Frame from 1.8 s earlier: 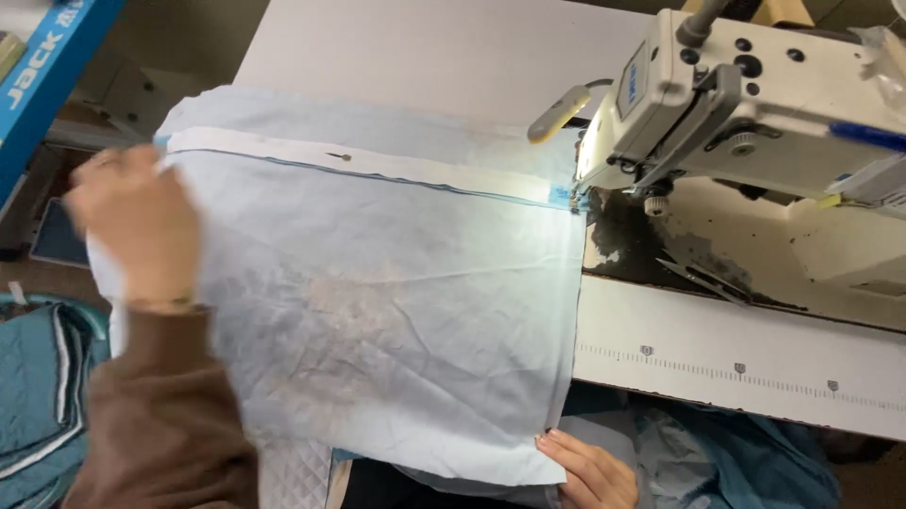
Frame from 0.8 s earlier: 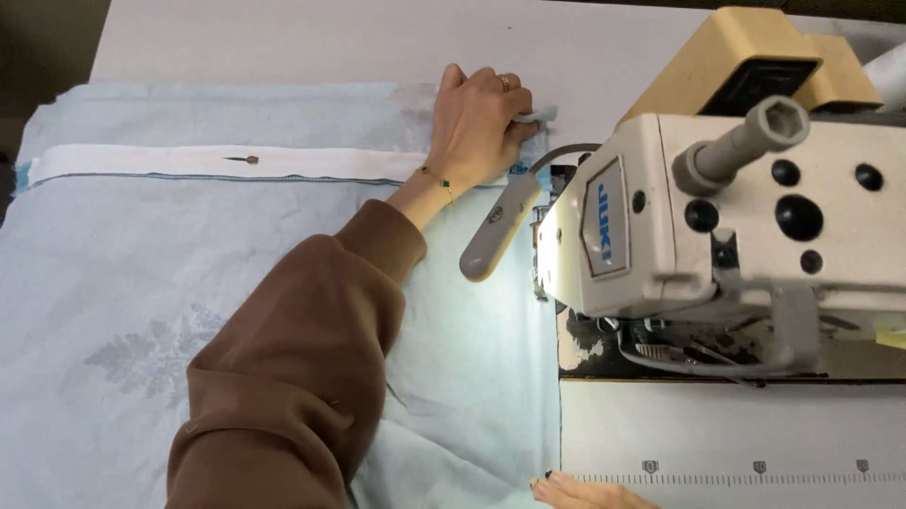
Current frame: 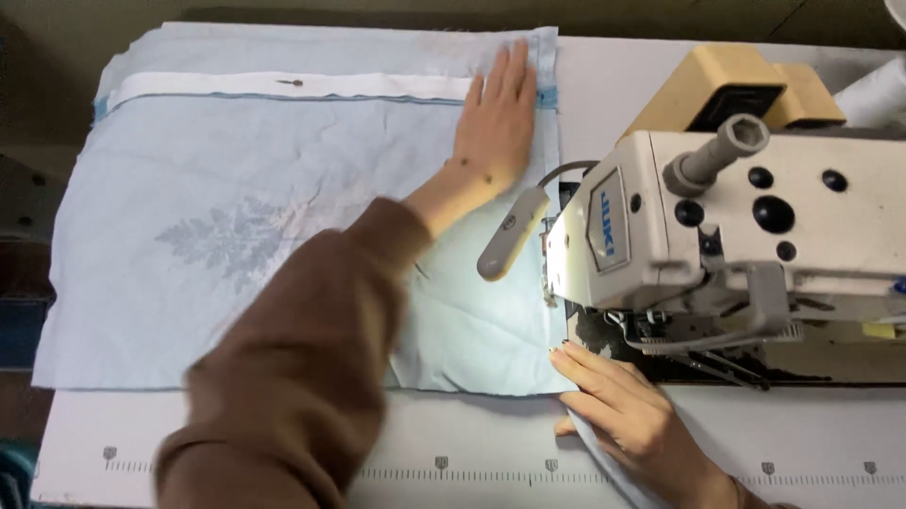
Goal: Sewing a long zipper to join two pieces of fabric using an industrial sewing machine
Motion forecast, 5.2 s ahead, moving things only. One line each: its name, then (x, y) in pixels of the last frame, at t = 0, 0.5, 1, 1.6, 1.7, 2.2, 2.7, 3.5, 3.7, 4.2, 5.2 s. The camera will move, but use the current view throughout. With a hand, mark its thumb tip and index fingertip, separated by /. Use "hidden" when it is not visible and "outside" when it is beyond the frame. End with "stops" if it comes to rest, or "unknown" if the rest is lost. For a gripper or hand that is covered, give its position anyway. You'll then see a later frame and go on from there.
light blue zippered fabric cover: (304, 219) (323, 232) (340, 242) (341, 232) (337, 233) (333, 231) (336, 232) (338, 228) (346, 229) (359, 231) (329, 203)
long white piping strip: (602, 460) hidden hidden (561, 465) (560, 462) (556, 461) (555, 465) (548, 452) (555, 450) (573, 470) (576, 446)
left hand: (510, 115)/(530, 68) (539, 380)/(557, 355) (539, 352)/(558, 326) (551, 382)/(554, 346) (561, 398)/(550, 346) (555, 395)/(548, 347) (550, 393)/(548, 347) (539, 367)/(545, 343) (534, 356)/(565, 347) (562, 403)/(573, 386) (488, 338)/(515, 297)

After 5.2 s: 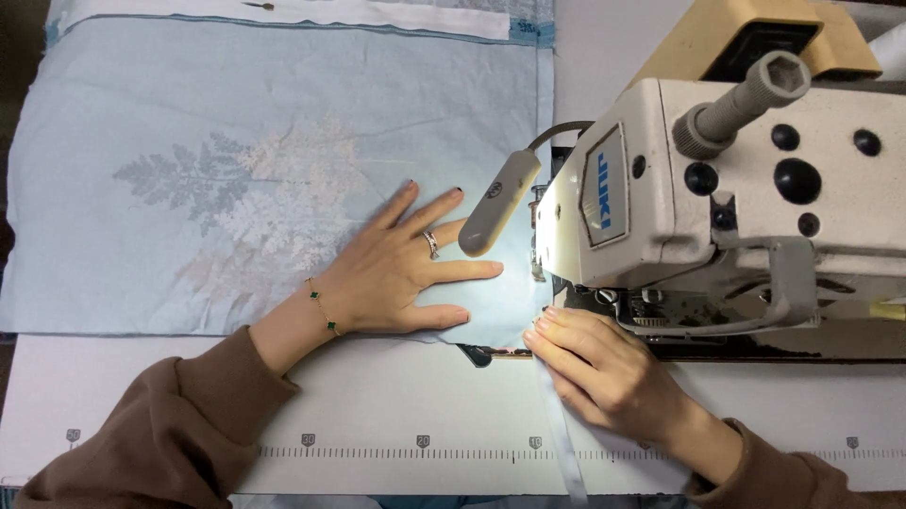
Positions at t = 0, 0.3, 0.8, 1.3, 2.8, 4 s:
light blue zippered fabric cover: (290, 163) (284, 148) (295, 143) (299, 146) (328, 368) (337, 403)
long white piping strip: (558, 424) (556, 410) (543, 425) (644, 430) (548, 448) (593, 437)
left hand: (469, 313)/(498, 268) (468, 294)/(494, 245) (497, 319)/(492, 288) (479, 289)/(499, 271) (535, 316)/(508, 324) (518, 324)/(544, 294)
right hand: (554, 358)/(530, 335) (548, 342)/(530, 312) (541, 428)/(560, 407) (640, 369)/(627, 357) (551, 415)/(541, 399) (562, 327)/(545, 307)

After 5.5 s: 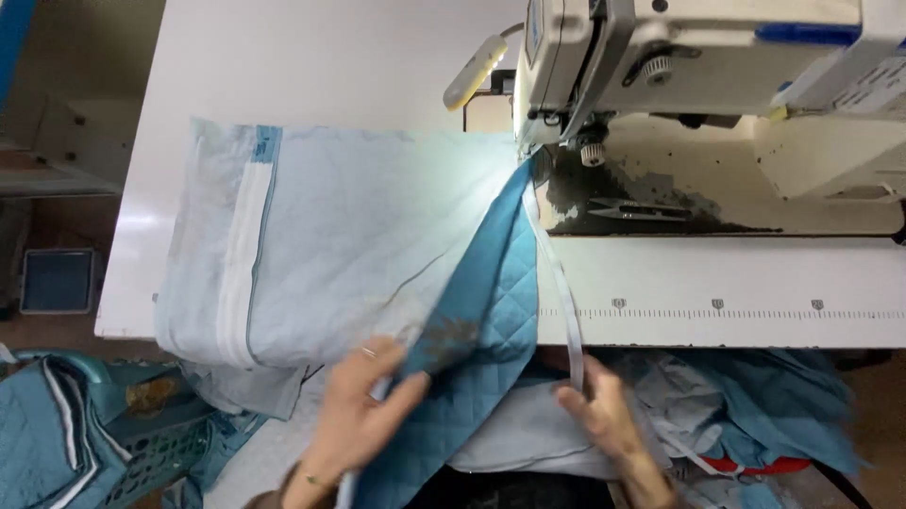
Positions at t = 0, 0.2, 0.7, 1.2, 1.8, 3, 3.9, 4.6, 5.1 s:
light blue zippered fabric cover: (361, 290) (360, 313) (354, 332) (360, 361) (367, 352) (379, 368) (380, 348) (377, 271) (366, 160)
long white piping strip: (569, 311) (535, 331) (550, 344) (510, 379) (527, 386) outside hidden hidden hidden
left hand: (424, 375)/(414, 371) (345, 333)/(330, 346) (331, 324)/(312, 329) (501, 463)/(519, 474) outside outside (305, 171)/(306, 160) (514, 99)/(514, 87) (516, 4)/outside
right hand: (554, 390)/(554, 351) (463, 408)/(471, 419) (530, 496)/outside (538, 436)/(520, 421) (501, 486)/(502, 485) outside (536, 507)/(524, 468) unknown

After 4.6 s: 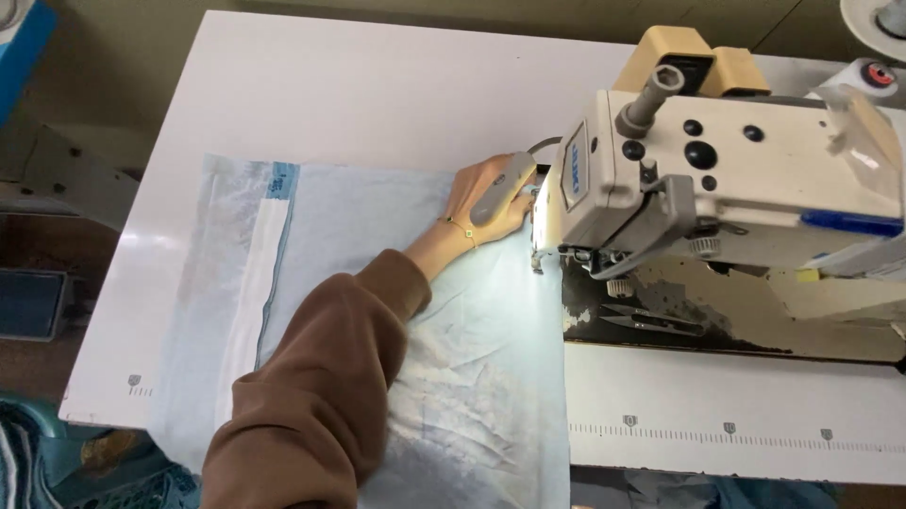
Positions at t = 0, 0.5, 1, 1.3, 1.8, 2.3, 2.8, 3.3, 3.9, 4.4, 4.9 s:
light blue zippered fabric cover: (375, 375) (376, 265) (345, 259) (357, 302) (363, 346) (375, 369) (376, 390) (386, 375) (392, 373) (378, 422) (367, 319)
left hand: (527, 201)/(527, 189) (533, 108)/(515, 102) (506, 84)/(498, 30) (314, 331)/(268, 272) (162, 439)/(152, 428) outside outside outside outside outside (532, 247)/(530, 229)

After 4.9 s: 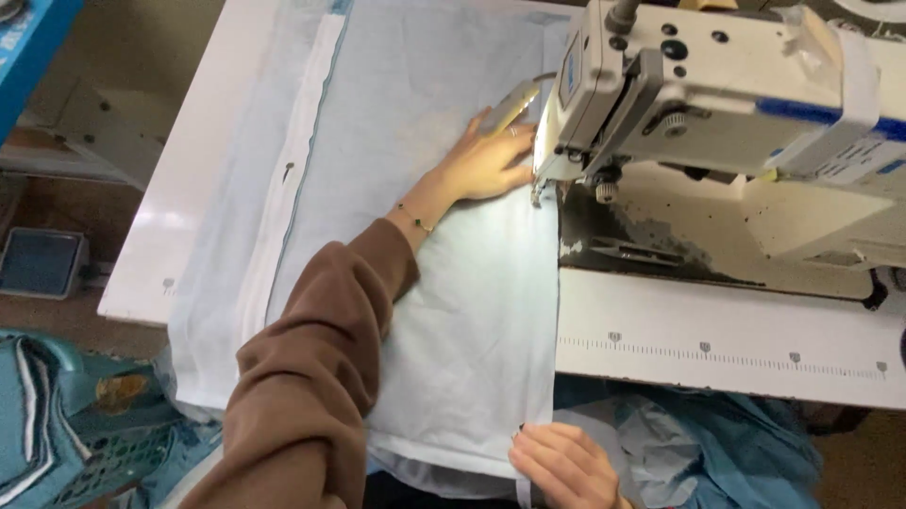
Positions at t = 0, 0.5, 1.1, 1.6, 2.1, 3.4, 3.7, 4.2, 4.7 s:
light blue zippered fabric cover: (389, 212) (392, 167) (387, 103) (387, 81) (394, 59) (401, 46) (400, 41) (395, 46) (397, 52)
long white piping strip: (524, 488) (538, 395) (552, 299) (556, 285) (559, 286) (530, 272) (563, 281) (570, 292) (583, 300)
left hand: (535, 170)/(534, 157) (535, 135)/(523, 110) (534, 44)/(521, 30) (547, 94)/(573, 51) (536, 125)/(529, 123) (509, 183)/(529, 191) (506, 181)/(530, 190) (494, 184)/(530, 188) (304, 163)/(360, 142)
right hand: (525, 470)/(511, 453) (524, 386)/(517, 378) (533, 237)/(524, 238) (548, 216)/(525, 201) (528, 236)/(527, 209) (518, 302)/(514, 311) (545, 204)/(539, 190) (545, 207)/(539, 181) (537, 216)/(537, 183)

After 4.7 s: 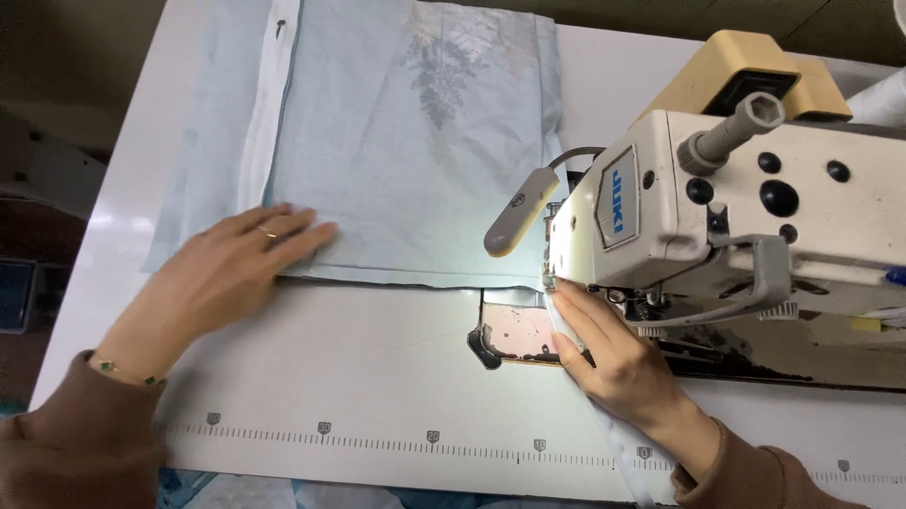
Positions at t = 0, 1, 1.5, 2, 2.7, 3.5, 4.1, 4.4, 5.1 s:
light blue zippered fabric cover: (375, 127) (264, 359) (281, 374) (279, 383) (403, 387) outside outside outside outside
long white piping strip: (612, 431) (642, 445) (645, 447) (656, 447) (665, 439) outside outside outside outside
left hand: (259, 262)/(331, 234) (526, 315)/(540, 300) (526, 317)/(543, 294) (520, 295)/(536, 285) (541, 293)/(511, 302) outside outside outside outside
right hand: (557, 334)/(558, 296) (555, 339)/(554, 324) (558, 325)/(558, 319) (574, 304)/(571, 299) outside outside outside outside outside

